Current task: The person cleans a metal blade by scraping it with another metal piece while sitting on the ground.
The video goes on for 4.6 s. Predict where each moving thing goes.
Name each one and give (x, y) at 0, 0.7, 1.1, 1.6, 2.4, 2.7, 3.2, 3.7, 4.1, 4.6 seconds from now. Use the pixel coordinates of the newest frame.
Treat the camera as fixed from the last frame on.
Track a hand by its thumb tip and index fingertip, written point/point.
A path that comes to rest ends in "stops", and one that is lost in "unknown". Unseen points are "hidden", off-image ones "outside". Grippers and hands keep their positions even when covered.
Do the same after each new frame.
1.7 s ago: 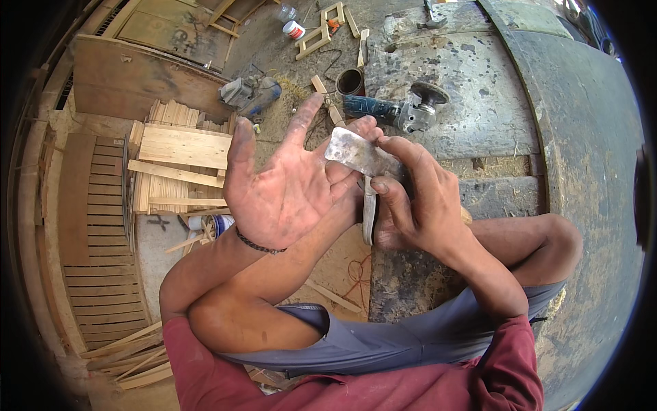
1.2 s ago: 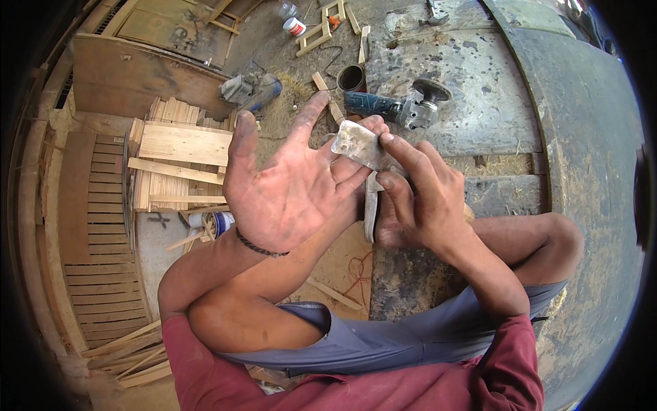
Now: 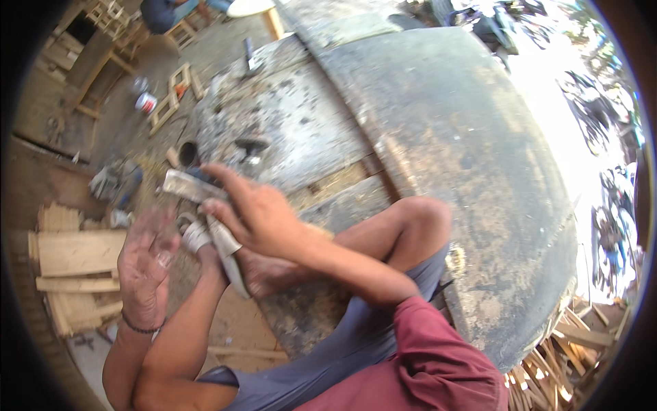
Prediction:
flat metal chisel blade with wooden handle: (207, 193) (294, 174) (295, 169) (314, 155) (286, 154) (286, 154) (287, 156) (288, 153) (294, 138) (210, 207)
left hand: (160, 253)/(155, 205) (217, 287)/(232, 266) (251, 309)/(267, 287) (261, 319)/(277, 301) (258, 316)/(274, 300) (259, 321)/(273, 302) (258, 322)/(277, 302) (257, 326)/(276, 306) (242, 293)/(256, 260) (178, 291)/(234, 232)
right hand: (213, 207)/(216, 163) (294, 195)/(292, 184) (299, 208)/(307, 203) (315, 189)/(327, 183) (305, 188)/(313, 172) (306, 187)/(313, 172) (306, 187)/(311, 172) (307, 185)/(313, 172) (303, 188)/(304, 173) (236, 267)/(221, 219)

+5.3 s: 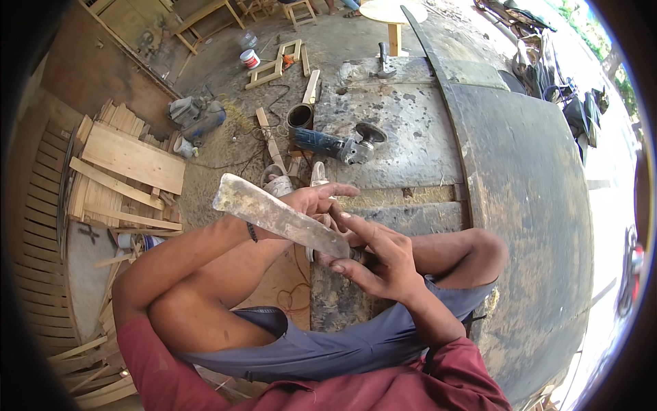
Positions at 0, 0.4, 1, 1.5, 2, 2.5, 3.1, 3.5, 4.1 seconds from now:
flat metal chisel blade with wooden handle: (303, 229) (305, 230) (305, 225) (305, 219) (374, 227) (304, 249) (309, 253) (373, 198) (347, 211)
left hand: (329, 232)/(354, 193) (322, 236)/(355, 197) (327, 229)/(355, 197) (330, 214)/(348, 190) (325, 227)/(355, 194) (328, 239)/(356, 193) (330, 243)/(354, 178) (340, 255)/(362, 191) (341, 247)/(342, 225)
right hand: (332, 269)/(343, 213) (333, 268)/(337, 215) (335, 261)/(336, 213) (343, 256)/(338, 215) (359, 237)/(363, 196) (331, 277)/(335, 224) (334, 279)/(341, 223) (374, 245)/(369, 204) (369, 246)/(356, 262)

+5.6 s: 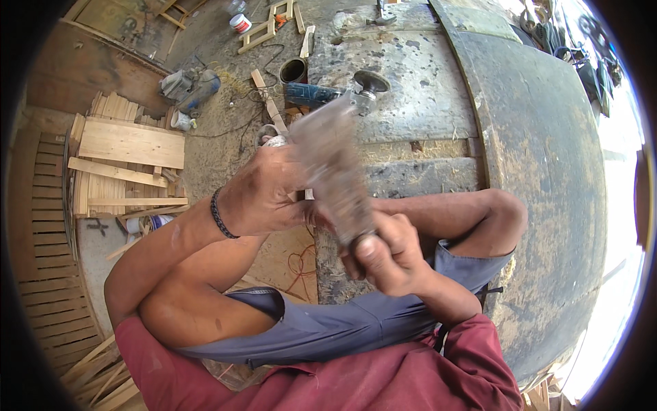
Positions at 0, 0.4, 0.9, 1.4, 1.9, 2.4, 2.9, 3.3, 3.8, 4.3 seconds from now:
flat metal chisel blade with wooden handle: (341, 190) (343, 194) (316, 230) (302, 246) (293, 264) (354, 176) (325, 254) (319, 271) stops
left hand: (341, 223)/(347, 189) (340, 227)/(339, 192) (334, 230)/(339, 197) (337, 230)/(339, 202) (341, 233)/(341, 212) (345, 236)/(339, 210) (345, 241)/(335, 209) (340, 248)/(335, 212) (336, 251)/(333, 215) (335, 256)/(333, 216)
right hand: (354, 242)/(343, 247) (365, 245)/(353, 206) (349, 253)/(348, 207) (356, 254)/(345, 214) (353, 255)/(350, 221) (373, 233)/(362, 183) (371, 283)/(348, 218) (366, 293)/(342, 227) (369, 293)/(341, 231) (368, 293)/(337, 232)

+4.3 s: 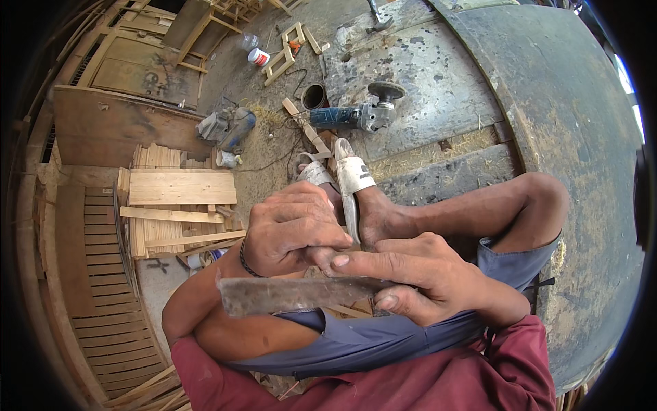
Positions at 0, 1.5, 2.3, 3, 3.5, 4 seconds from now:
flat metal chisel blade with wooden handle: (323, 293) (314, 271) (327, 204) (314, 260) (316, 258) (307, 248)
left hand: (345, 275)/(343, 240) (336, 250)/(331, 225) (322, 221)/(305, 199) (327, 243)/(315, 217) (319, 243)/(313, 219) (321, 230)/(309, 215)
right hand: (376, 308)/(334, 256) (355, 286)/(332, 241) (358, 255)/(325, 197) (352, 282)/(323, 215) (351, 289)/(321, 224) (347, 275)/(319, 221)

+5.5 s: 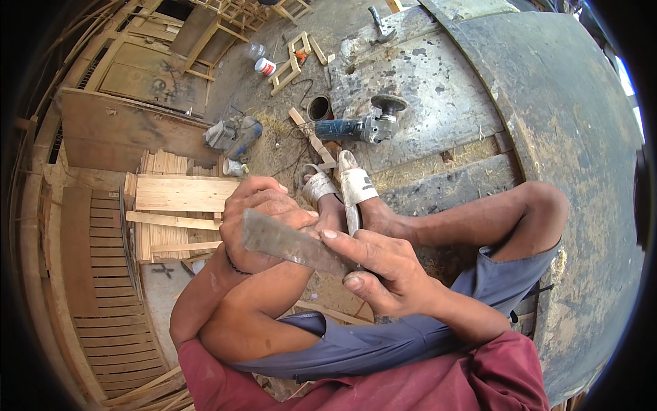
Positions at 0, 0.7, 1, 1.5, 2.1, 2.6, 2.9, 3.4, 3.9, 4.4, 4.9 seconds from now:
flat metal chisel blade with wooden handle: (313, 252) (393, 187) (407, 182) (406, 183) (402, 183) (397, 185) (395, 186) (393, 189) (387, 188) stops
left hand: (316, 236)/(309, 219) (322, 210)/(332, 198) (333, 212)/(343, 202) (339, 222)/(346, 210) (348, 228)/(350, 219) (348, 230)/(348, 222) (348, 236)/(350, 226) (349, 236)/(348, 229) (351, 232)/(355, 224) (345, 235)/(344, 228) (342, 239)/(337, 231)
right hand: (343, 283)/(324, 232) (391, 199)/(375, 166) (382, 196)/(378, 186) (378, 201)/(379, 208) (377, 202)/(377, 188) (373, 205)/(374, 196) (373, 205)/(373, 196) (372, 205)/(374, 200) (398, 195)/(369, 206) stops

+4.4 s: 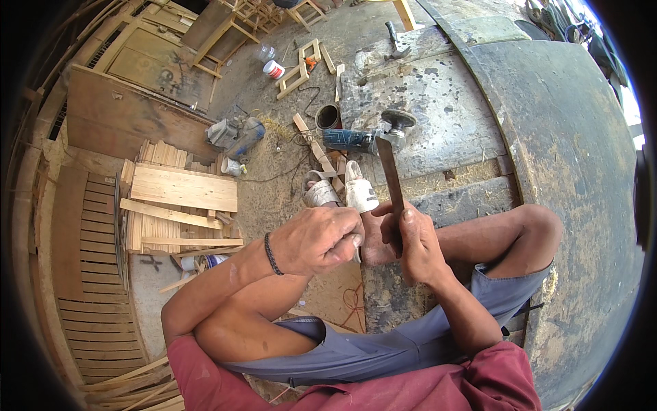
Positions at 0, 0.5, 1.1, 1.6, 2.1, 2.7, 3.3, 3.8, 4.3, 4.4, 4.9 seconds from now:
left hand: (352, 242)/(352, 235) (350, 246)/(345, 237) (355, 241)/(355, 234) (356, 242)/(360, 235) (357, 242)/(363, 235) (356, 245)/(360, 237) (356, 241)/(366, 234) (355, 244)/(363, 236) (359, 244)/(359, 235) (359, 240)/(359, 232) (355, 232)/(362, 224)

